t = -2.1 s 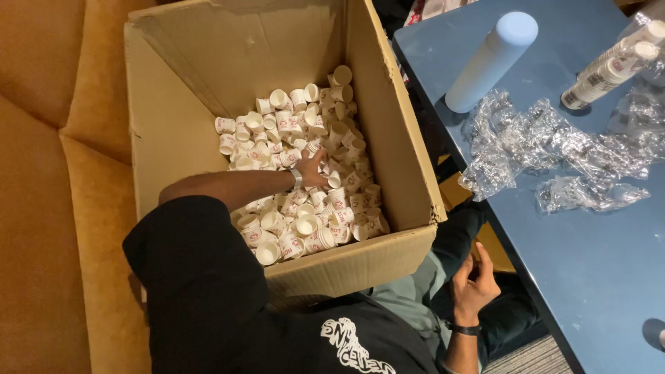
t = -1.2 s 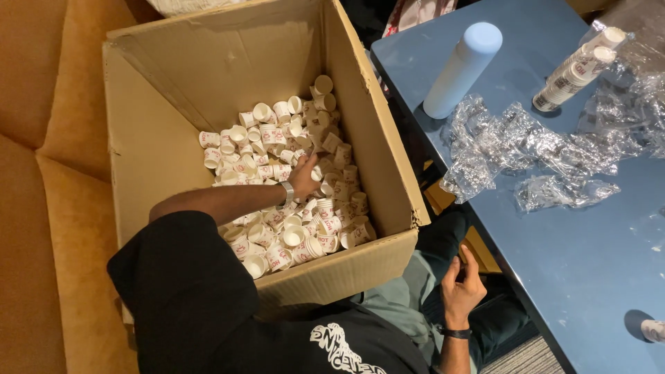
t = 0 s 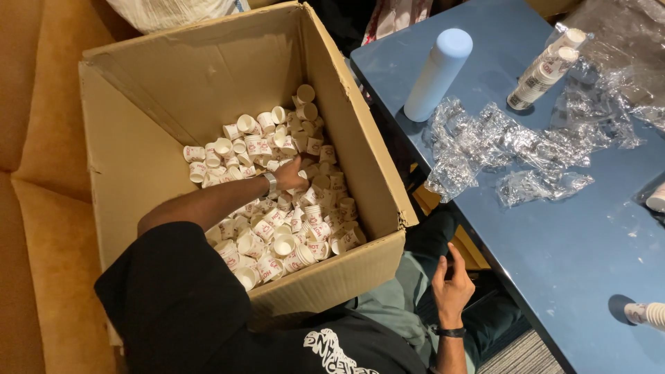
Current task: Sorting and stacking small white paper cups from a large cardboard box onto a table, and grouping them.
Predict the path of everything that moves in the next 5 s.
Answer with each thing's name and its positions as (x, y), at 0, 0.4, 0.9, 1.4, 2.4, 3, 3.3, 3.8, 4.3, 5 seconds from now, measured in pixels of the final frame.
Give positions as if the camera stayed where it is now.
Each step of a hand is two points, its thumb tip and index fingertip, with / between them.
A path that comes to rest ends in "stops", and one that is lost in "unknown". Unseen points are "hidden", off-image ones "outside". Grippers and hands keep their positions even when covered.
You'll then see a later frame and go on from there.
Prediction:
handful of white paper cups: (302, 173) (291, 168) (299, 97) (399, 152) (576, 250) (574, 254) (573, 255) (573, 255) (572, 258) (564, 257)
left hand: (307, 184)/(301, 164) (296, 175)/(303, 157) (298, 113)/(316, 104) unknown
right hand: (442, 256)/(451, 244) (445, 257)/(454, 245) (449, 267)/(458, 254) (485, 291)/(501, 280) (584, 266)/(596, 260) (583, 270)/(590, 271) (577, 270)/(585, 271) (573, 270)/(580, 270) (577, 274)/(583, 275) outside

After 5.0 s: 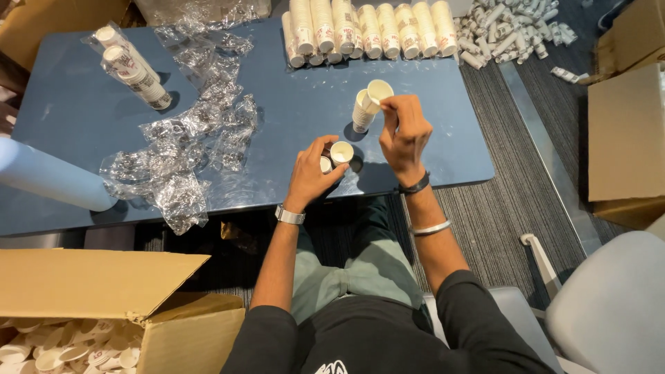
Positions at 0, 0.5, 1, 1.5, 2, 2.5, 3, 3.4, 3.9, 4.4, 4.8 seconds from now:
handful of white paper cups: (336, 157) (336, 157) (337, 157) (338, 154) (335, 154) (336, 155) (336, 154) (334, 154) (334, 155) (325, 157) (320, 156)
right hand: (386, 102)/(386, 102) (376, 107)/(374, 104) (350, 158)/(354, 156) (375, 86)/(379, 87) (343, 146)/(349, 139) (363, 128)/(365, 123) (369, 98)/(373, 95) (359, 108)/(369, 106) (351, 153)/(349, 141) (377, 116)/(376, 108) (374, 113)/(375, 105)

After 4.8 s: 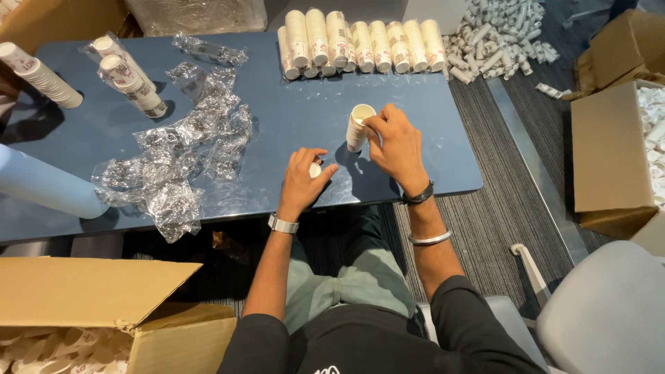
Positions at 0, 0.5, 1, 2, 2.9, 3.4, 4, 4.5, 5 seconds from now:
tall stack of white paper cups: (357, 129) (357, 129) (357, 129) (357, 129) (357, 121) (375, 141) stops
left hand: (336, 168)/(325, 155) (301, 151)/(303, 159) (300, 151)/(300, 158) (295, 149)/(301, 159) (280, 146)/(297, 150) (255, 84)/(262, 77) outside outside outside
right hand: (366, 129)/(366, 121) (315, 183)/(317, 174) (368, 128)/(367, 120) (310, 182)/(311, 175) (358, 122)/(361, 98) (349, 171)/(354, 154) (342, 226)/(342, 209) (342, 222)/(343, 205) (349, 226)/(351, 217)

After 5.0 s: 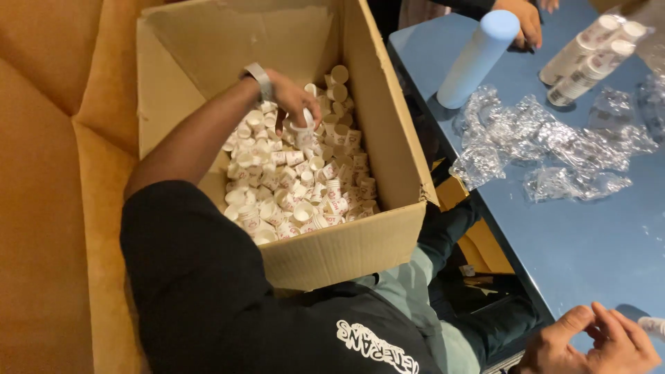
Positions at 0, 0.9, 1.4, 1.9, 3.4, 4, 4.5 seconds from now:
tall stack of white paper cups: (652, 327) (652, 327) (652, 327) (652, 327) (652, 327) (652, 327) outside
small bunch of white paper cups: (302, 129) (586, 270) (592, 280) (599, 284) (599, 284) outside hidden
small white paper cup: hidden (663, 341) outside stops
left hand: (301, 130)/(306, 132) (581, 287)/(596, 278) (578, 300)/(629, 262) (583, 298)/(632, 259) (581, 298)/(634, 265) (578, 307)/(632, 270) (580, 311)/(629, 270)
right hand: (585, 321)/(596, 320) (602, 313)/(643, 315) (606, 316)/(625, 308) (596, 301)/(608, 302) (596, 298)/(603, 299) outside outside

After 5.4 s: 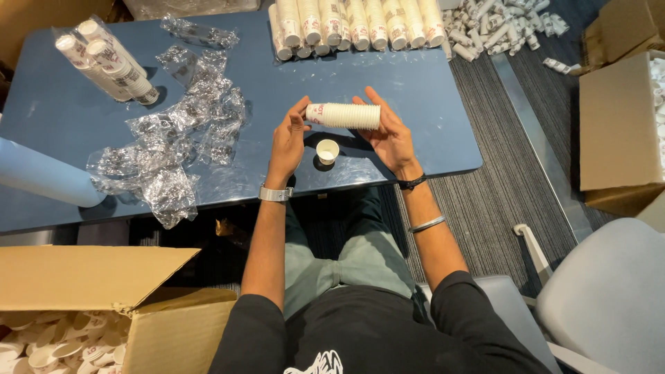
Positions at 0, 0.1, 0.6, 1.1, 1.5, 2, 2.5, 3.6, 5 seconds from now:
tall stack of white paper cups: (344, 115) (351, 122) (373, 118) (414, 107) (425, 110) (417, 121) (417, 125) (332, 175) (315, 165)
small white paper cup: (327, 152) (327, 152) (327, 152) (345, 135) (354, 125) stops
clear plastic sleeve: (222, 129) (222, 129) (222, 129) (222, 129) (222, 129) (263, 136) (277, 132) (275, 125) (302, 148)
left hand: (296, 114)/(306, 100) (308, 110)/(314, 94) (326, 129)/(321, 90) (349, 148)/(340, 128) (345, 146)/(329, 113) (267, 167)/(248, 156) (268, 143)/(271, 148) (305, 160)/(301, 151) (330, 184)/(331, 174)
right hand: (380, 114)/(368, 89) (374, 124)/(362, 91) (395, 116)/(365, 93) (432, 113)/(415, 88) (442, 119)/(427, 91) (439, 133)/(424, 102) (442, 137)/(421, 103) (366, 190)/(328, 158) (327, 178)/(330, 164)

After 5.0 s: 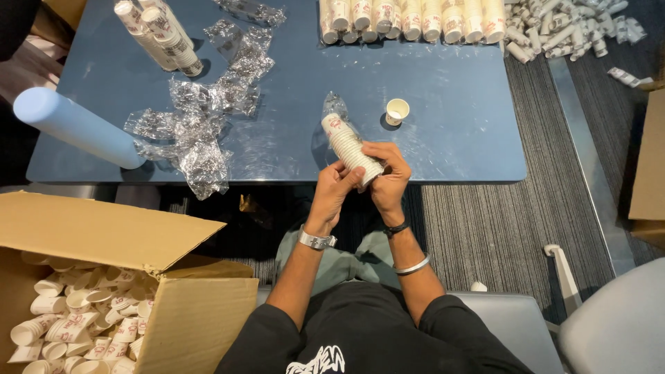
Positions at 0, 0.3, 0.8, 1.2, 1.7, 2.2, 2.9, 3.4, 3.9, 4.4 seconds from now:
tall stack of white paper cups: (350, 150) (349, 154) (354, 150) (348, 146) (355, 166) (346, 151) (340, 140) (347, 134) (346, 136) (422, 51)
clear plastic sleeve: (342, 131) (341, 145) (356, 153) (350, 150) (363, 168) (348, 153) (339, 141) (347, 136) (346, 136) (422, 51)
left hand: (360, 170)/(362, 159) (327, 151)/(339, 149) (362, 178)/(361, 165) (364, 167)/(356, 154) (350, 177)/(346, 137) (360, 167)/(344, 134) (353, 156)/(341, 130) (352, 157)/(339, 121) (352, 170)/(337, 135) (359, 155)/(328, 122)
right hand: (358, 164)/(364, 150) (364, 167)/(371, 155) (357, 172)/(369, 159) (354, 172)/(368, 163) (377, 163)/(376, 153) (353, 158)/(354, 147) (346, 140)/(353, 122) (331, 139)/(348, 131) (332, 152)/(359, 118) (418, 56)/(429, 34)

